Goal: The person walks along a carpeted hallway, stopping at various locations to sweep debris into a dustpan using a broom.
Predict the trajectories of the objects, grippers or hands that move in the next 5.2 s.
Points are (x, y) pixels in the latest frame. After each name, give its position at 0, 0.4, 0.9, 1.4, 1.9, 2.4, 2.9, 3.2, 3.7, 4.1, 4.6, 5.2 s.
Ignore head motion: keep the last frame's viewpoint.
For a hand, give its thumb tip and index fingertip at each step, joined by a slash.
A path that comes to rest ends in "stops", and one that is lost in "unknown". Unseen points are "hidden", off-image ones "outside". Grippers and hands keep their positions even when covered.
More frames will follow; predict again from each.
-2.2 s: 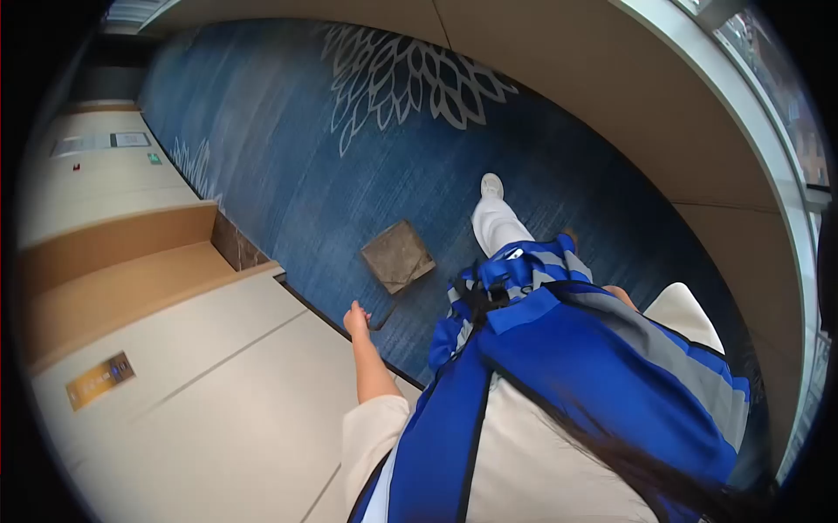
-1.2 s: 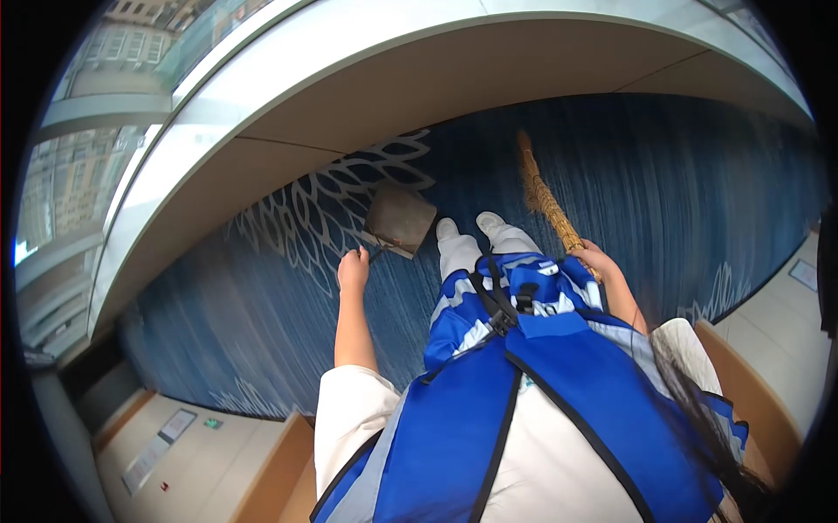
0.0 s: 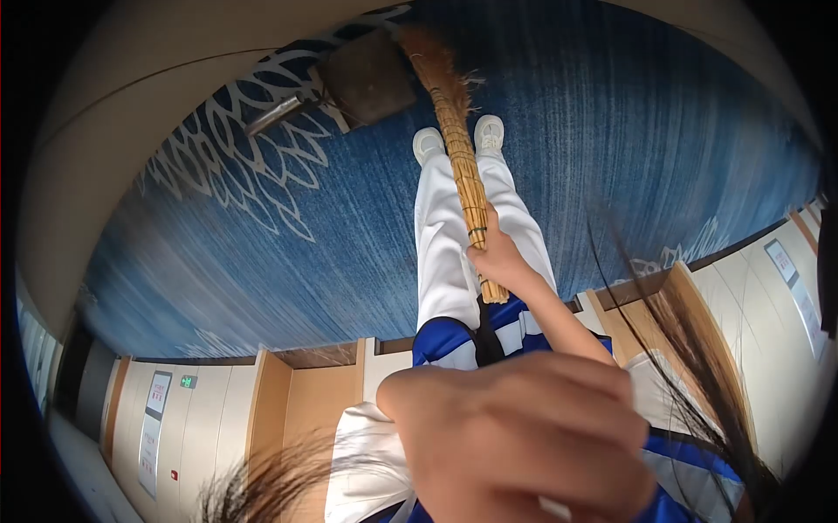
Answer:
straw hand broom: (457, 146) (542, 135) (504, 143) (550, 148) (516, 142) (541, 157) (518, 149) (471, 167) (598, 140) (473, 167) (564, 162) (545, 135)
right hand: (477, 247)/(493, 202) (589, 225)/(595, 185) (513, 225)/(530, 183) (599, 229)/(599, 196) (527, 220)/(543, 179) (590, 238)/(591, 201) (530, 222)/(545, 183) (511, 246)/(517, 199) (605, 203)/(619, 168) (489, 246)/(502, 203) (611, 246)/(611, 214) (535, 202)/(554, 174)

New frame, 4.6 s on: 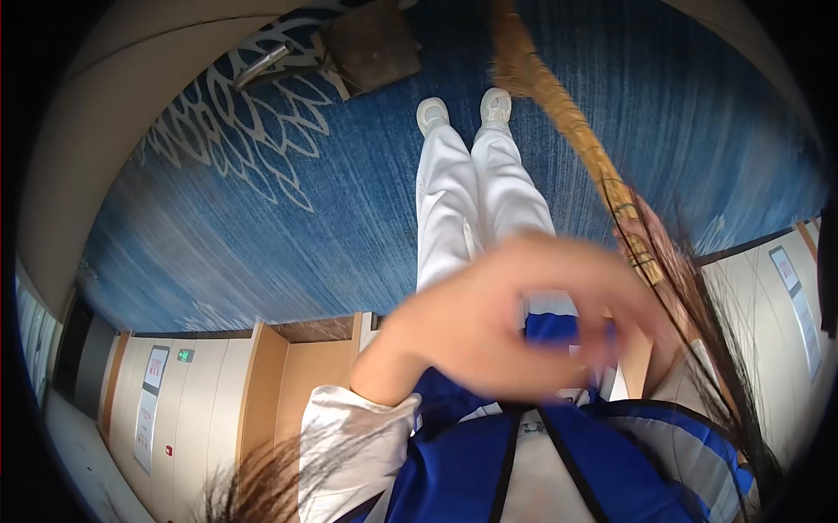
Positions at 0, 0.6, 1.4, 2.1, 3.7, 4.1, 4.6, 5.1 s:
long-handled metal dustpan: (368, 50) (368, 50) (382, 29) (381, 17) (338, 24) (326, 62) (289, 161) (314, 353)
straw hand broom: (574, 128) (554, 102) (635, 122) (503, 115) (443, 89) (473, 106) (610, 173) (540, 192)
left hand: (584, 352)/(632, 338) (255, 8)/(256, 5) outside/(301, 10) outside/(300, 8) outside/(301, 7) outside/(309, 19) (255, 255)/(269, 256) (321, 385)/(331, 379)
right hand: (622, 219)/(622, 187) (541, 170)/(562, 143) (648, 193)/(657, 168) (563, 210)/(555, 175) (431, 180)/(460, 131) (560, 212)/(552, 164) (632, 232)/(633, 206) (611, 224)/(617, 222)

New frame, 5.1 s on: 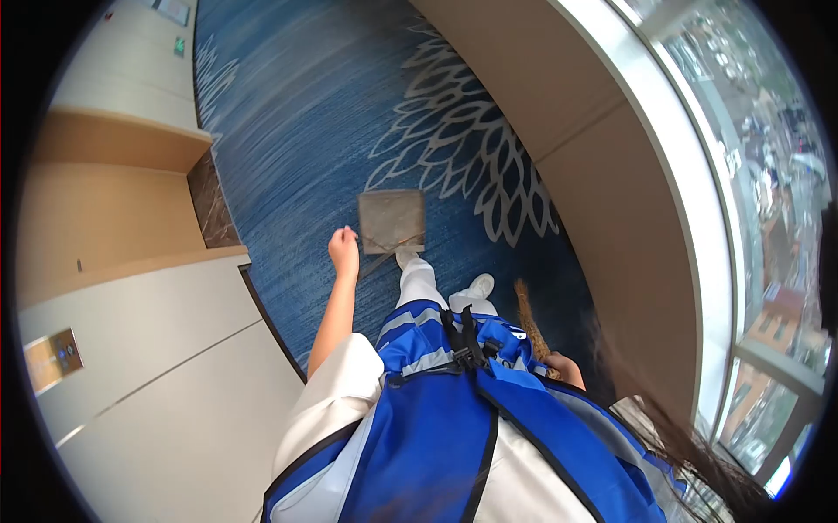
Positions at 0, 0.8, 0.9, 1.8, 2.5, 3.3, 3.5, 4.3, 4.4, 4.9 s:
long-handled metal dustpan: (392, 222) (246, 242) (240, 232) (186, 187) (174, 183) (164, 189) stops
straw hand broom: (530, 327) (365, 167) (347, 155) (233, 82) (179, 111) (195, 161) (182, 164) (190, 164) (187, 167) (183, 132)
left hand: (347, 228)/(353, 238) (220, 264)/(228, 265) (212, 260)/(220, 261) (178, 216)/(183, 220) (171, 195)/(175, 199) (160, 195)/(167, 195) stops
right hand: (541, 363)/(540, 368) (413, 185)/(419, 186) (398, 156)/(404, 156) (241, 66)/(244, 67) (181, 95)/(186, 94) (195, 152)/(200, 148) (176, 146)/(187, 144) (190, 156)/(196, 153) (184, 152)/(192, 151) (185, 126)/(189, 121)

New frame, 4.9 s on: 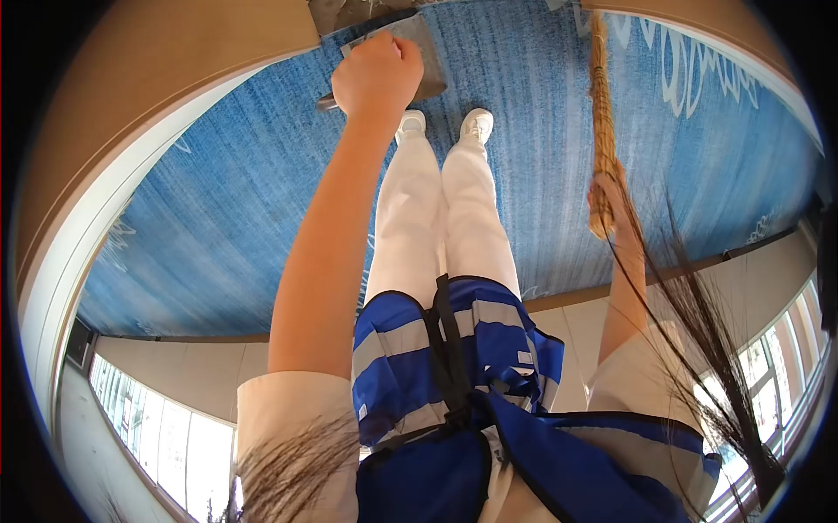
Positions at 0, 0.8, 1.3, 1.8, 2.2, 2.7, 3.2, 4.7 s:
long-handled metal dustpan: (424, 63) (431, 53) (443, 51) (447, 54) (455, 54) (461, 62) (436, 59) (439, 102)
straw hand broom: (602, 124) (591, 141) (482, 151) (612, 130) (491, 145) (584, 161) (526, 134) (553, 295)
left hand: (399, 47)/(392, 62) (403, 42)/(394, 62) (403, 41)/(392, 59) (405, 41)/(394, 61) (406, 40)/(395, 58) (404, 40)/(393, 60) (407, 43)/(392, 55) (386, 93)/(358, 105)
right hand: (592, 181)/(610, 157) (596, 211)/(604, 186) (492, 246)/(503, 202) (598, 177)/(615, 154) (475, 237)/(496, 192) (603, 256)/(609, 216) (507, 223)/(526, 180) (512, 327)/(522, 316)

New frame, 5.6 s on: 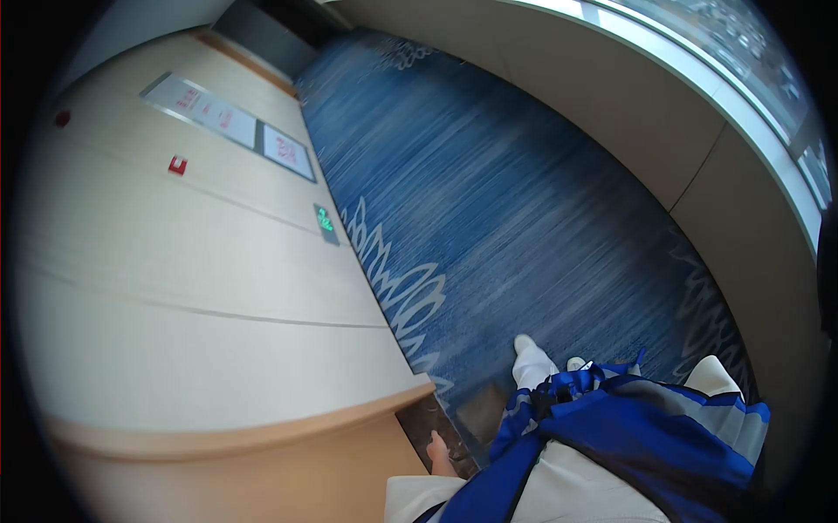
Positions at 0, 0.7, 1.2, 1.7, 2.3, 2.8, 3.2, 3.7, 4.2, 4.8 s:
long-handled metal dustpan: (482, 411) (464, 172) (496, 87) (513, 80) (511, 75) (518, 80) (521, 81) (518, 80) (516, 78) (512, 76)
straw hand broom: hidden (603, 219) (589, 159) (587, 119) (519, 108) (584, 140) (522, 112) (588, 126) (531, 107) (563, 106)
left hand: (433, 432)/(441, 444) (425, 178)/(422, 184) (461, 85)/(458, 89) (495, 76)/(490, 79) (506, 66)/(504, 76) stops
right hand: (648, 374)/(648, 374) (594, 264)/(594, 270) (589, 166)/(588, 177) (577, 127)/(595, 130) (509, 116)/(526, 118) (565, 142)/(584, 151) (509, 116)/(525, 124) (579, 124)/(591, 134) (513, 110)/(531, 117) (551, 108)/(568, 114)

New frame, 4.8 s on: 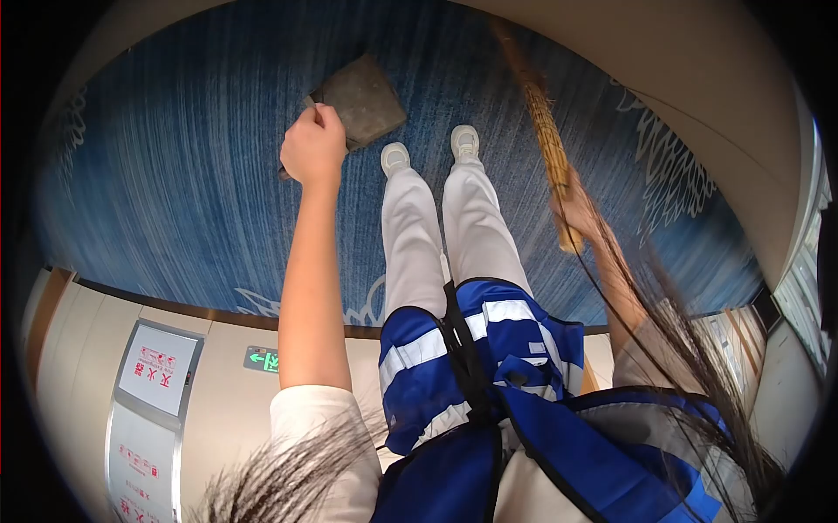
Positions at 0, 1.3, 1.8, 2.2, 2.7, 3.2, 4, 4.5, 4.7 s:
long-handled metal dustpan: (357, 102) (353, 104) (352, 105) (361, 102) (359, 103) (270, 150) (135, 282) (143, 284) (132, 277)
straw hand broom: (546, 133) (431, 171) (560, 140) (477, 153) (480, 164) (544, 190) (163, 107) (98, 158) (93, 176)
left hand: (321, 107)/(324, 123) (318, 110)/(320, 123) (316, 109)/(320, 122) (317, 112)/(321, 127) (301, 111)/(305, 125) (264, 186)/(261, 194) (162, 357)/(170, 359) (149, 362)/(153, 362) (138, 350)/(142, 350)
right hand: (552, 200)/(569, 165) (460, 245)/(468, 205) (554, 188)/(567, 165) (479, 224)/(501, 192) (528, 244)/(526, 204) (544, 233)/(546, 225) (167, 132)/(171, 129) (103, 194)/(110, 165) (101, 208)/(104, 175)

